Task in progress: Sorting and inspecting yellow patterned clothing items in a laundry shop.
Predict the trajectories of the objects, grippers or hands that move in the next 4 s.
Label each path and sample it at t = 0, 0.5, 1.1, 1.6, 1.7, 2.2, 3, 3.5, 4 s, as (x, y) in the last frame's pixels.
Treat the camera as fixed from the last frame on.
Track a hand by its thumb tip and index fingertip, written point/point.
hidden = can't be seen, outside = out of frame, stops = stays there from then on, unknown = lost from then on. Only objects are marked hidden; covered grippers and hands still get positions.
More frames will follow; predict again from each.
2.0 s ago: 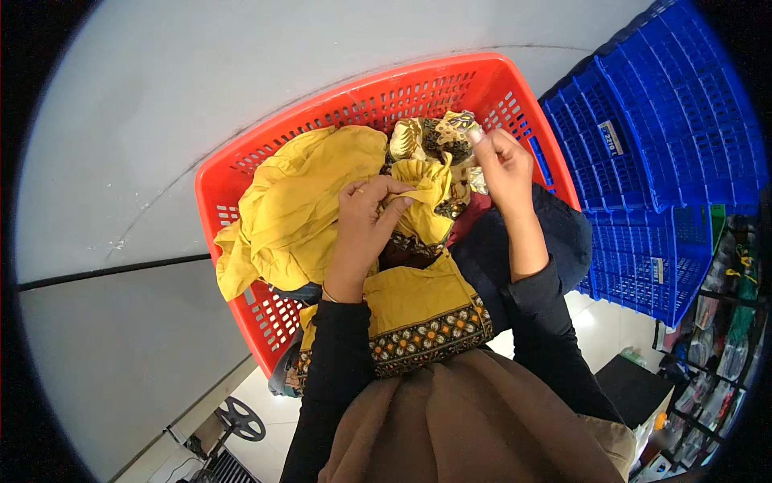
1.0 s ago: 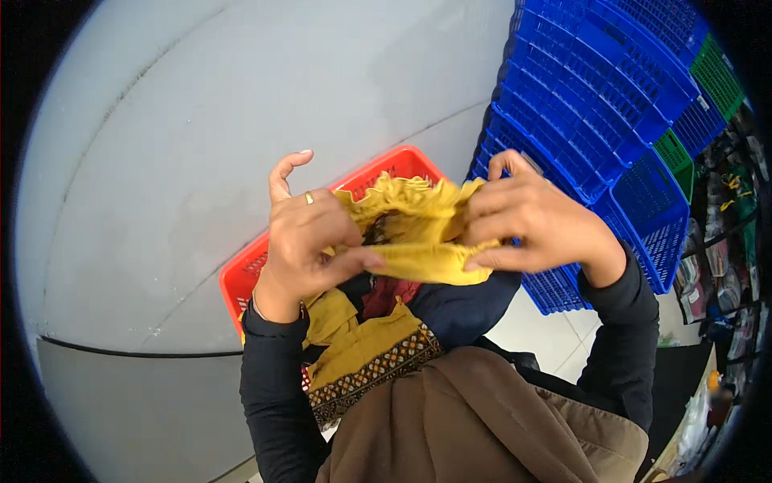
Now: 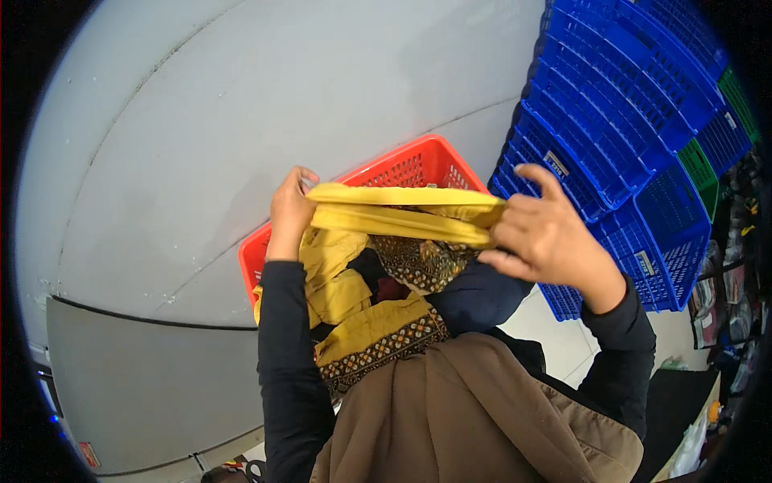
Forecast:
yellow and brown batik fabric cover: (408, 229) (392, 240) (423, 230) (416, 271) (390, 261) (405, 254) (398, 264) (403, 317) (394, 279)
left hand: (317, 193)/(312, 182) (276, 199)/(292, 192) (394, 229)/(404, 220) (395, 248)/(380, 246) (347, 225)/(339, 239) (319, 289)/(294, 286) (287, 291)/(252, 290) (323, 356)/(311, 340) (323, 326)/(320, 317)
right hand: (492, 256)/(513, 246) (500, 276)/(520, 266) (441, 247)/(449, 230) (416, 257)/(417, 249) (422, 273)/(420, 259) (516, 253)/(526, 240) (495, 235)/(516, 220) (455, 252)/(444, 255) (399, 215)/(395, 219)

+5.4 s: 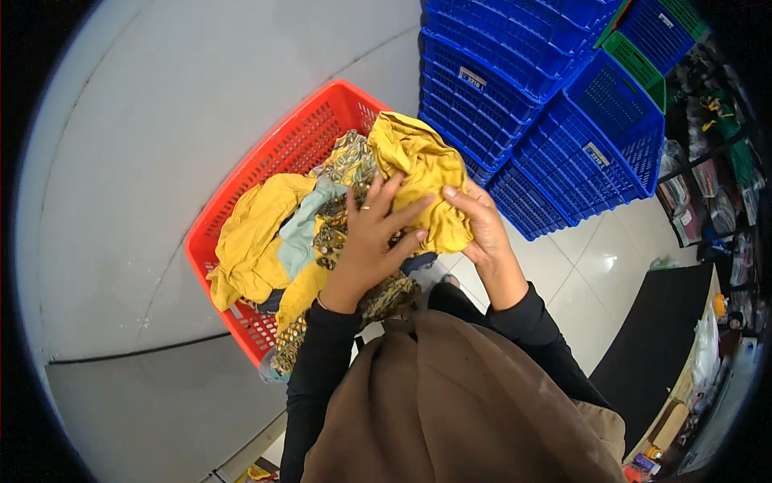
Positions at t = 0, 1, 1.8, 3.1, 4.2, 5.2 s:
yellow and brown batik fabric cover: (410, 187) (626, 257) (607, 261) (621, 272) (608, 253) (626, 282)
left hand: (417, 238)/(426, 201) (534, 230)/(530, 225) (552, 197)/(565, 200) (621, 255)/(611, 256) (583, 276)/(572, 271) (586, 230)/(557, 235)
right hand: (457, 183)/(436, 166) (702, 319)/(702, 304) (653, 264)/(642, 257) (643, 250)/(643, 248) (639, 237)/(640, 234) (677, 294)/(677, 295)

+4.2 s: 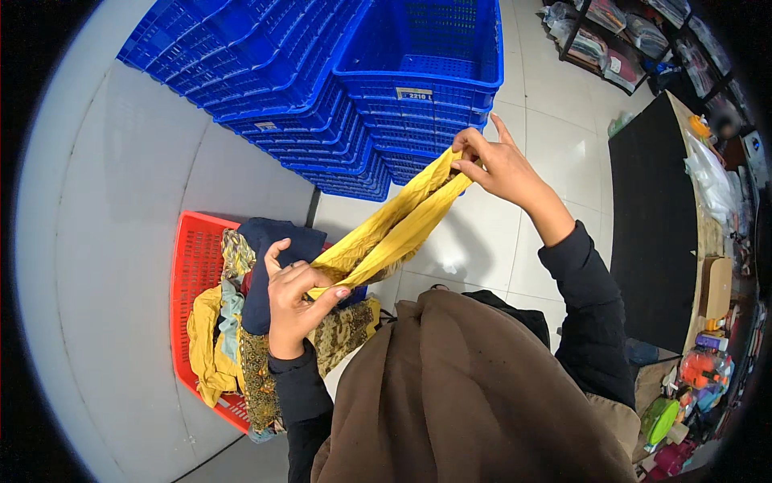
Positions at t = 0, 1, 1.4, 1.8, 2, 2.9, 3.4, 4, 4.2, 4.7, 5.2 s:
yellow and brown batik fabric cover: (392, 229) (381, 270) (388, 244) (371, 244) (348, 291) (282, 299) (284, 291) (267, 300) (239, 269) stops
yellow and brown batik fabric cover: (338, 332) (338, 332) (338, 332) (338, 332) (338, 332) (338, 332) (338, 332) (338, 332) (251, 401) (244, 429) (190, 437)
left hand: (345, 287)/(324, 293) (262, 274)/(255, 289) (260, 296)/(242, 303) (278, 302)/(248, 307) (283, 355)/(260, 356) (237, 327)/(223, 323) (199, 350)/(195, 341) (198, 447)/(199, 445) (237, 420)/(243, 423) (238, 462)/(239, 455) outside/(155, 479)
right hand: (458, 163)/(462, 157) (500, 232)/(501, 234) (493, 219)/(530, 207) (466, 211)/(490, 183) (438, 253)/(437, 217) (230, 230)/(223, 227) (231, 244)/(217, 242) (269, 276)/(258, 280) (286, 280)/(278, 283) (267, 338)/(244, 329) (278, 430)/(263, 413)

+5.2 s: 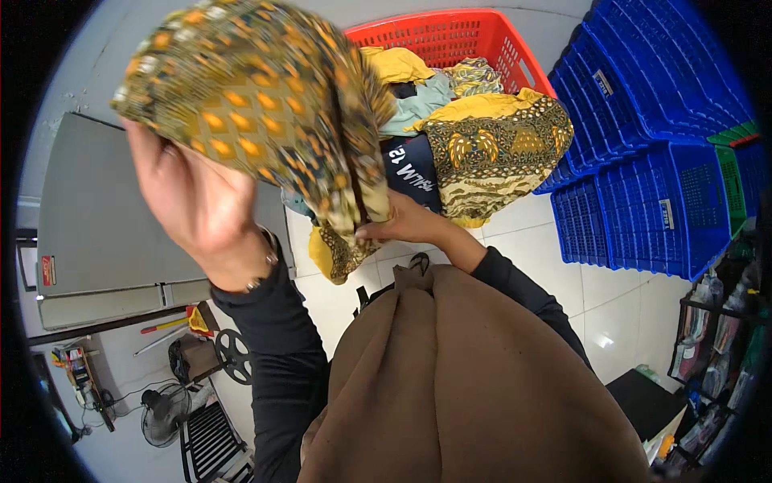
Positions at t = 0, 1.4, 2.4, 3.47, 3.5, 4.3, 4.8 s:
yellow and brown batik fabric cover: (271, 109) (452, 153) (406, 143) (435, 153) (434, 153) (427, 140) (439, 148)
left hand: (130, 126)/(149, 76) (359, 158)/(359, 144) (467, 220)/(476, 199) (387, 174)/(409, 158) (398, 178)/(411, 156) (454, 203)/(461, 187) (368, 201)/(363, 172)
right hand: (365, 233)/(360, 197) (565, 204)/(563, 196) (495, 160)/(482, 137) (583, 159)/(582, 162) (580, 160)/(580, 162) (472, 206)/(477, 195) (563, 189)/(583, 177)

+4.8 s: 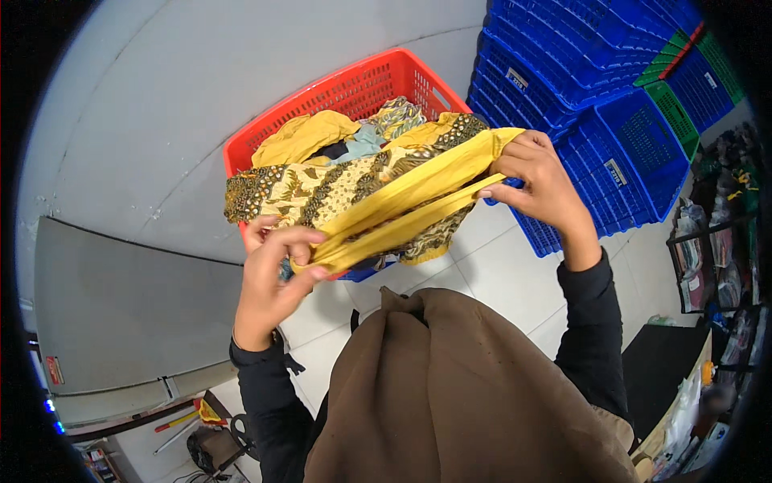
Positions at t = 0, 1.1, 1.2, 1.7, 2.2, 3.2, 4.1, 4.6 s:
yellow and brown batik fabric cover: (368, 199) (346, 239) (351, 241) (352, 242) (346, 232) (323, 183) (501, 89) (563, 193)
left hand: (314, 262)/(303, 240) (261, 343)/(229, 324) (243, 335)/(220, 322) (257, 316)/(234, 321) (261, 301)/(251, 302) (208, 170)/(208, 160) (267, 160)/(263, 136) (216, 110)/(221, 91)
right hand: (483, 197)/(500, 179) (494, 232)/(513, 214) (490, 226)/(515, 213) (466, 185)/(473, 172) (457, 155)/(444, 147) (423, 50)/(422, 41) unknown

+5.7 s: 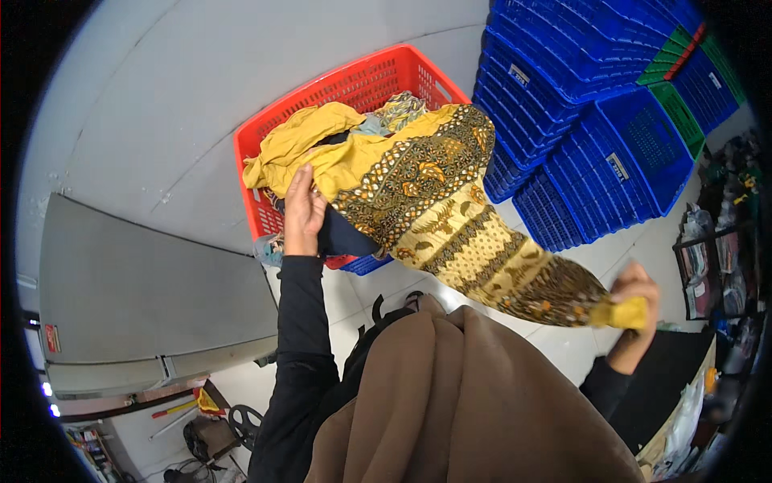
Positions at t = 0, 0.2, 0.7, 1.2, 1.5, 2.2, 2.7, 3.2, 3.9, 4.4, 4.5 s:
yellow and brown batik fabric cover: (440, 223) (432, 224) (490, 243) (533, 267) (537, 253) (509, 257) (482, 243) (501, 298) (454, 249) (459, 261) (452, 260)
left hand: (306, 168)/(314, 159) (367, 168)/(381, 151) (469, 234)/(462, 218) (527, 246)/(524, 235) (516, 230)/(513, 217) (499, 237)/(493, 233) (458, 210)/(444, 195) (464, 350)/(475, 350) (341, 239)/(343, 214) (341, 284)/(336, 258) (309, 277)/(308, 248)
right hand: (621, 309)/(615, 299) (504, 248)/(487, 234) (513, 264)/(505, 240) (544, 271)/(549, 247) (548, 262)/(552, 240) (510, 252)/(520, 231) (488, 298)/(499, 279) (515, 236)/(505, 230) (519, 247)/(516, 228) (508, 248)/(497, 241) (504, 263)/(496, 259)

